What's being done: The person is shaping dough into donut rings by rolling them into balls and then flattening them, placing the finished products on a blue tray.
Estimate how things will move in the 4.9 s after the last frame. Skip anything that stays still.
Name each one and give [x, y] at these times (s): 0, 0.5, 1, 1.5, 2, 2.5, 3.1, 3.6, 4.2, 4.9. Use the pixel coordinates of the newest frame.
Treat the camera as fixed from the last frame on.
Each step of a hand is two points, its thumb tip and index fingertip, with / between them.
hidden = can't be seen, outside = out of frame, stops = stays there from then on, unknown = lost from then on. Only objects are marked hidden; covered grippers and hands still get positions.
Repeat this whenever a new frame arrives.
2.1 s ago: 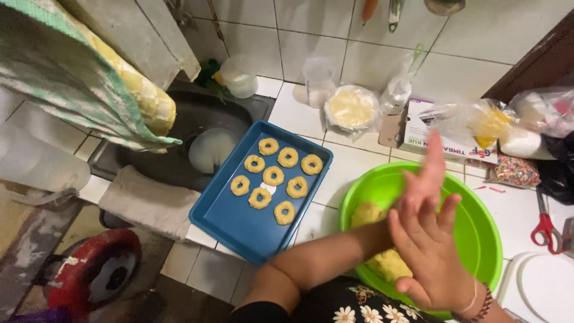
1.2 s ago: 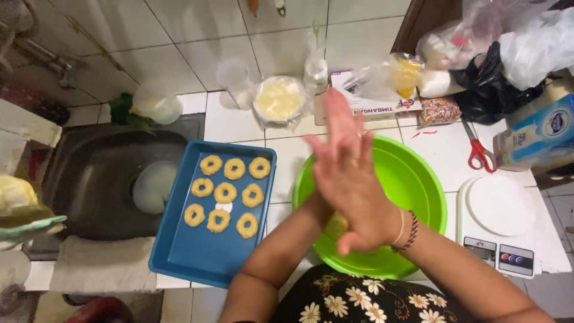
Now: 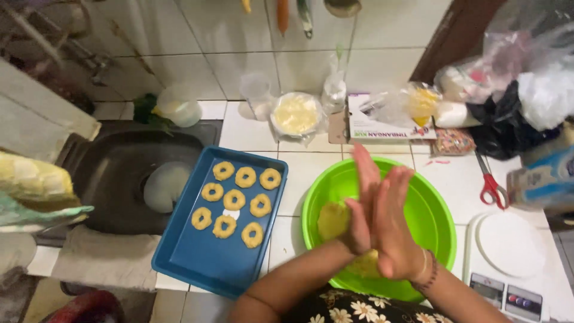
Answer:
small piece of yellow dough: [382, 213] [380, 222] [383, 227] [387, 233] [392, 240] [373, 241] [371, 237] [372, 214] hidden hidden
left hand: [336, 194]/[348, 145] [349, 204]/[358, 162] [339, 203]/[347, 159] [342, 221]/[339, 154] [348, 241]/[344, 172] [342, 236]/[335, 170] [333, 218]/[330, 160] [323, 176]/[364, 163] [317, 189]/[353, 160] [324, 206]/[341, 167]
right hand: [393, 255]/[408, 157] [387, 237]/[392, 148] [379, 267]/[369, 161] [386, 279]/[394, 178] [425, 258]/[427, 154] [389, 250]/[405, 153] [394, 252]/[399, 157] [440, 189]/[407, 141] [337, 254]/[319, 179] [367, 235]/[365, 164]

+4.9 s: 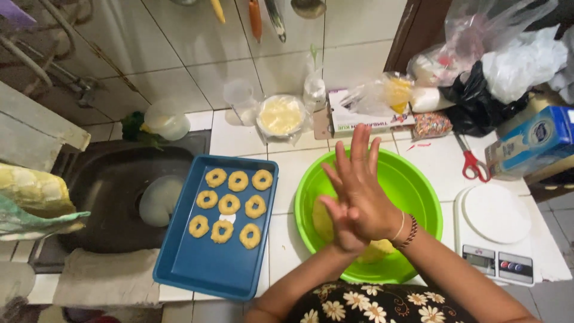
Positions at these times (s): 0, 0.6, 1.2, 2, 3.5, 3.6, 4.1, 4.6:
small piece of yellow dough: hidden [349, 204] [345, 216] [365, 201] [360, 203] [358, 204] [361, 207] [365, 211]
left hand: [311, 196]/[324, 158] [306, 182]/[334, 159] [305, 163]/[321, 163] [368, 207]/[363, 196] [355, 210]/[356, 196] [358, 211]/[355, 188] [360, 213]/[355, 201] [368, 208]/[365, 198]
right hand: [349, 213]/[340, 148] [364, 157]/[352, 131] [340, 227]/[339, 210] [369, 207]/[369, 193] [367, 209]/[361, 195] [362, 215]/[359, 188] [369, 215]/[366, 195] [362, 213]/[365, 203]

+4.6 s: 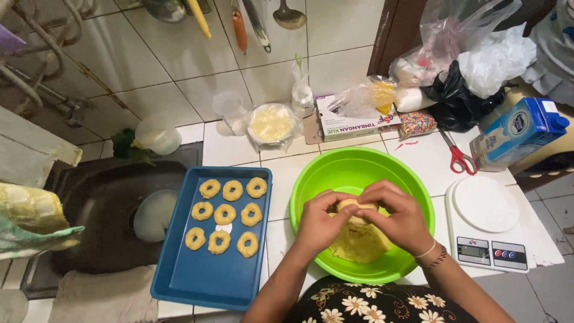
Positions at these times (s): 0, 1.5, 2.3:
left hand: [359, 207]/[356, 197] [350, 220]/[347, 199] [354, 211]/[353, 191]
right hand: [354, 212]/[356, 202] [362, 211]/[362, 190] [359, 212]/[357, 198]

